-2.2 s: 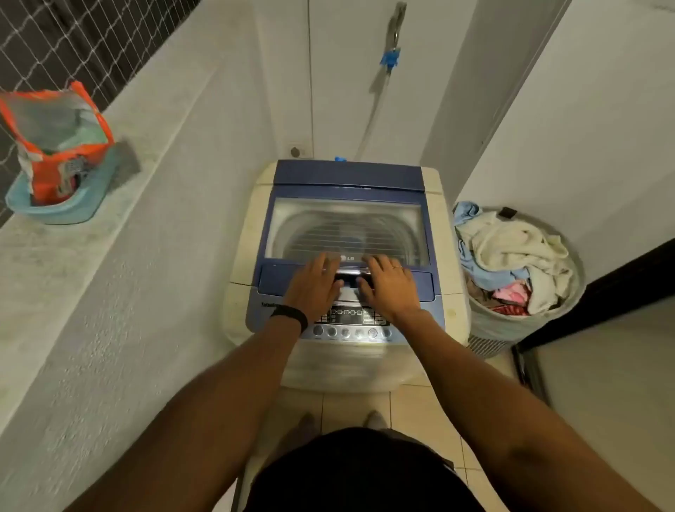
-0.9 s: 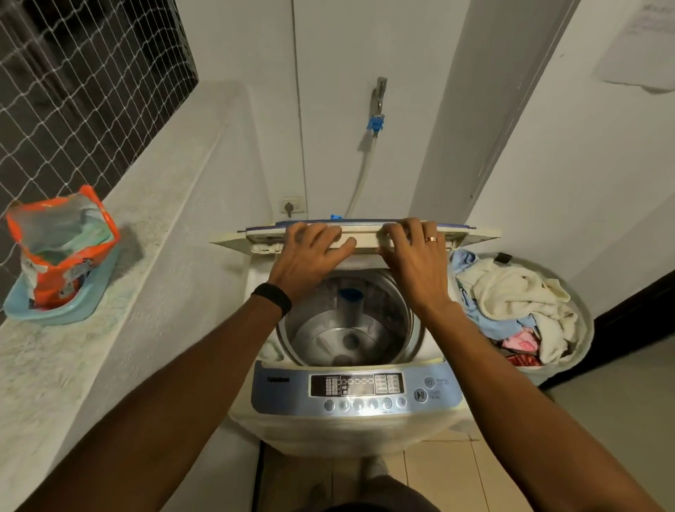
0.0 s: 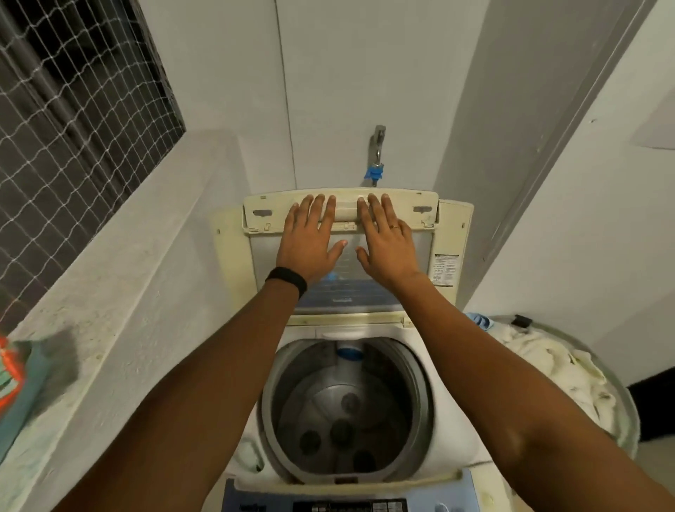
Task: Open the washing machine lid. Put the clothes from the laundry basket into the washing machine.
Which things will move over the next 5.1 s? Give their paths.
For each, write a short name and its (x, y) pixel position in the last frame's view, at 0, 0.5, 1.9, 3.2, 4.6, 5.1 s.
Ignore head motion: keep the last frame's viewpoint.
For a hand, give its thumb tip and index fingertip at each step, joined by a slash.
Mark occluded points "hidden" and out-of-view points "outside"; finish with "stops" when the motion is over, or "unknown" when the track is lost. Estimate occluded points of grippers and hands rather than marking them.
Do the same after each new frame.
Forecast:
cream knit garment: (554, 364) (554, 364) (564, 363) (553, 361) (577, 350) (572, 342)
left hand: (343, 240)/(327, 200) (357, 259)/(351, 221) (508, 380)/(516, 356) (567, 312)/(562, 309) (597, 293)/(575, 293) (554, 280)/(545, 287)
right hand: (360, 249)/(369, 202) (372, 266)/(384, 222) (544, 375)/(544, 379) (558, 320)/(552, 313) (593, 290)/(586, 295) (616, 300)/(616, 315)

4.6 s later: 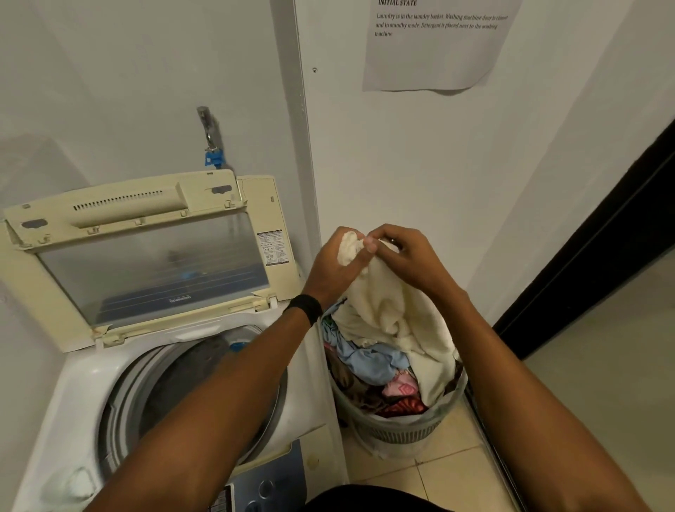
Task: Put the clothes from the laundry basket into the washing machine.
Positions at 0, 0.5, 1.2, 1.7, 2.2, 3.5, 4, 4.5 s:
cream knit garment: (388, 299) (385, 292) (383, 290) (373, 290) (383, 296) (345, 257) (324, 254) (219, 329)
left hand: (371, 243)/(361, 246) (341, 237)/(337, 246) (344, 230)/(335, 246) (351, 233)/(346, 240) (369, 229)/(371, 232) (332, 177)/(330, 185) (289, 242)/(279, 219) (134, 321)/(149, 318)
right hand: (369, 240)/(367, 246) (392, 246)/(395, 260) (395, 246)/(407, 265) (379, 237)/(387, 258) (369, 229)/(367, 247) (350, 315)/(356, 281) (320, 252)/(323, 246) (176, 320)/(181, 294)

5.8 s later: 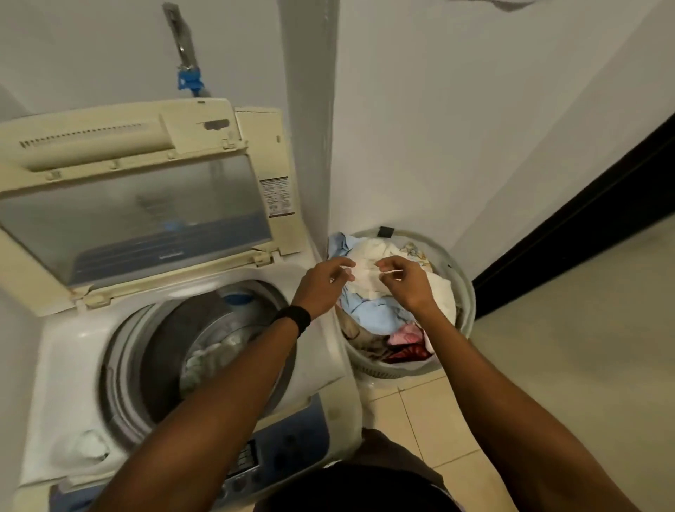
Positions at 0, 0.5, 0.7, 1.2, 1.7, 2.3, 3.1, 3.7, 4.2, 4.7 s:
cream shirt with printed label: (378, 269) (419, 284) (434, 287) (426, 266) (435, 285) (445, 233) (432, 245) (428, 244) (406, 241) (404, 238)
left hand: (345, 271)/(355, 269) (396, 277)/(400, 269) (420, 269)/(408, 253) (368, 247)/(376, 232) (395, 206)/(392, 210) (350, 195)/(347, 212) (389, 182)/(379, 176) (370, 167)/(359, 185) (363, 167)/(361, 185) (379, 168)/(368, 184)
right hand: (384, 280)/(378, 270) (427, 280)/(426, 283) (420, 245)/(423, 253) (425, 210)/(423, 214) (382, 256)/(391, 202) (457, 186)/(469, 202) (425, 198)/(418, 197) (405, 207)/(408, 209) (401, 226)/(406, 223) (397, 217)/(399, 198)

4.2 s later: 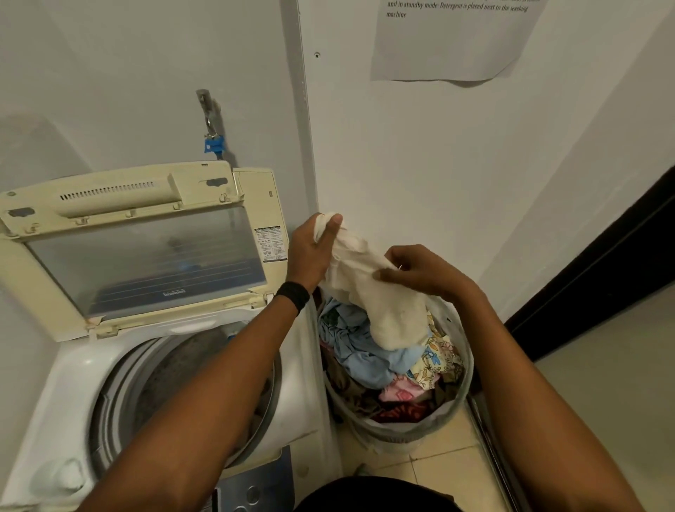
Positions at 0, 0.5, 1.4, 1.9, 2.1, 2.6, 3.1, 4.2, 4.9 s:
cream shirt with printed label: (371, 290) (367, 286) (363, 262) (360, 254) (349, 249) (375, 265) (369, 240) (227, 394) (227, 394)
left hand: (338, 219)/(336, 235) (350, 220)/(343, 234) (352, 224)/(340, 227) (367, 205)/(360, 206) (352, 181)/(343, 177) (384, 240)/(366, 207) (340, 236)/(321, 221) (148, 354)/(152, 336) (273, 316)/(282, 306)
right hand: (376, 275)/(383, 272) (369, 266)/(373, 248) (400, 236)/(398, 228) (346, 294)/(353, 237) (340, 308)/(344, 279) (370, 218)/(366, 208) (416, 228)/(424, 214) (148, 361)/(158, 354) (288, 318)/(286, 315)

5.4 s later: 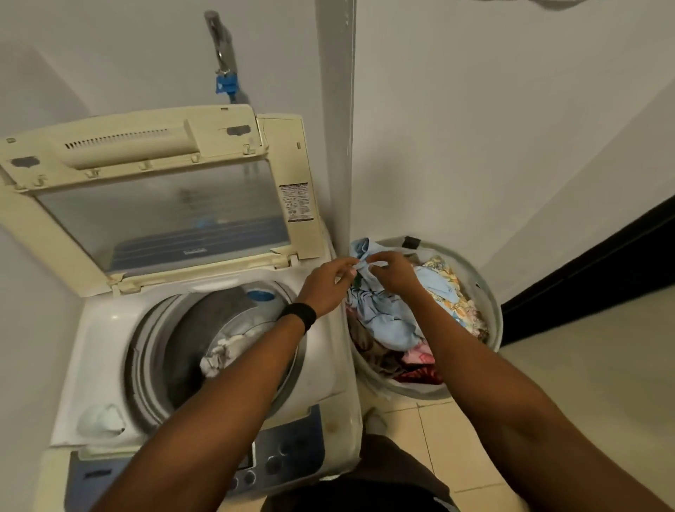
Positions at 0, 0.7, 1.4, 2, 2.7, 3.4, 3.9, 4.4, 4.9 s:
light blue shirt: (388, 306) (404, 294) (393, 287) (379, 271) (376, 279) (378, 307) (386, 316) (374, 301) (388, 302)
left hand: (354, 271)/(358, 263) (393, 252)/(380, 224) (386, 210)/(377, 203) (369, 185)/(350, 210) (348, 190)/(352, 202) (364, 210)/(351, 245) (395, 240)/(389, 256) (355, 204)/(360, 233) (389, 220)/(384, 233)
right hand: (373, 268)/(368, 264) (396, 227)/(390, 223) (399, 241)/(400, 244) (422, 233)/(417, 232) (417, 247)/(410, 263) (394, 280)/(400, 295) (388, 248)/(403, 246) (397, 283)/(405, 297) (399, 219)/(389, 236)

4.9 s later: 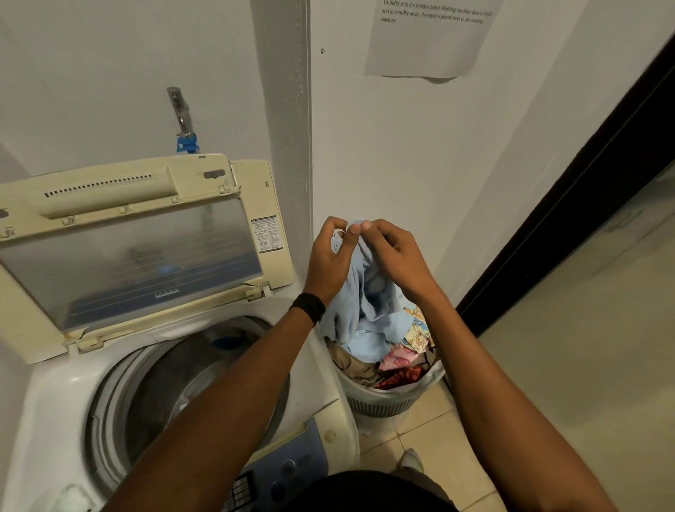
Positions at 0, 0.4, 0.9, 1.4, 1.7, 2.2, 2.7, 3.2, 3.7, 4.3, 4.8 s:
light blue shirt: (364, 298) (350, 297) (361, 294) (347, 279) (366, 275) (353, 274) (361, 271) (356, 263) (362, 258) (354, 239) (378, 265)
left hand: (354, 229)/(352, 241) (342, 213)/(331, 241) (363, 235)/(365, 239) (336, 215)/(332, 233) (342, 225)/(346, 238) (341, 214)/(345, 219) (350, 230)/(355, 225) (344, 210)/(340, 202) (354, 227)/(352, 213) (368, 188)/(357, 171) (353, 214)/(342, 213)
right hand: (364, 223)/(357, 240) (369, 287)/(366, 290) (367, 226)/(374, 227) (356, 287)/(357, 283) (390, 221)/(399, 222) (349, 282)/(355, 252) (387, 224)/(390, 220) (345, 270)/(364, 230) (398, 226)/(390, 225) (331, 307)/(340, 278) (394, 217)/(387, 206)

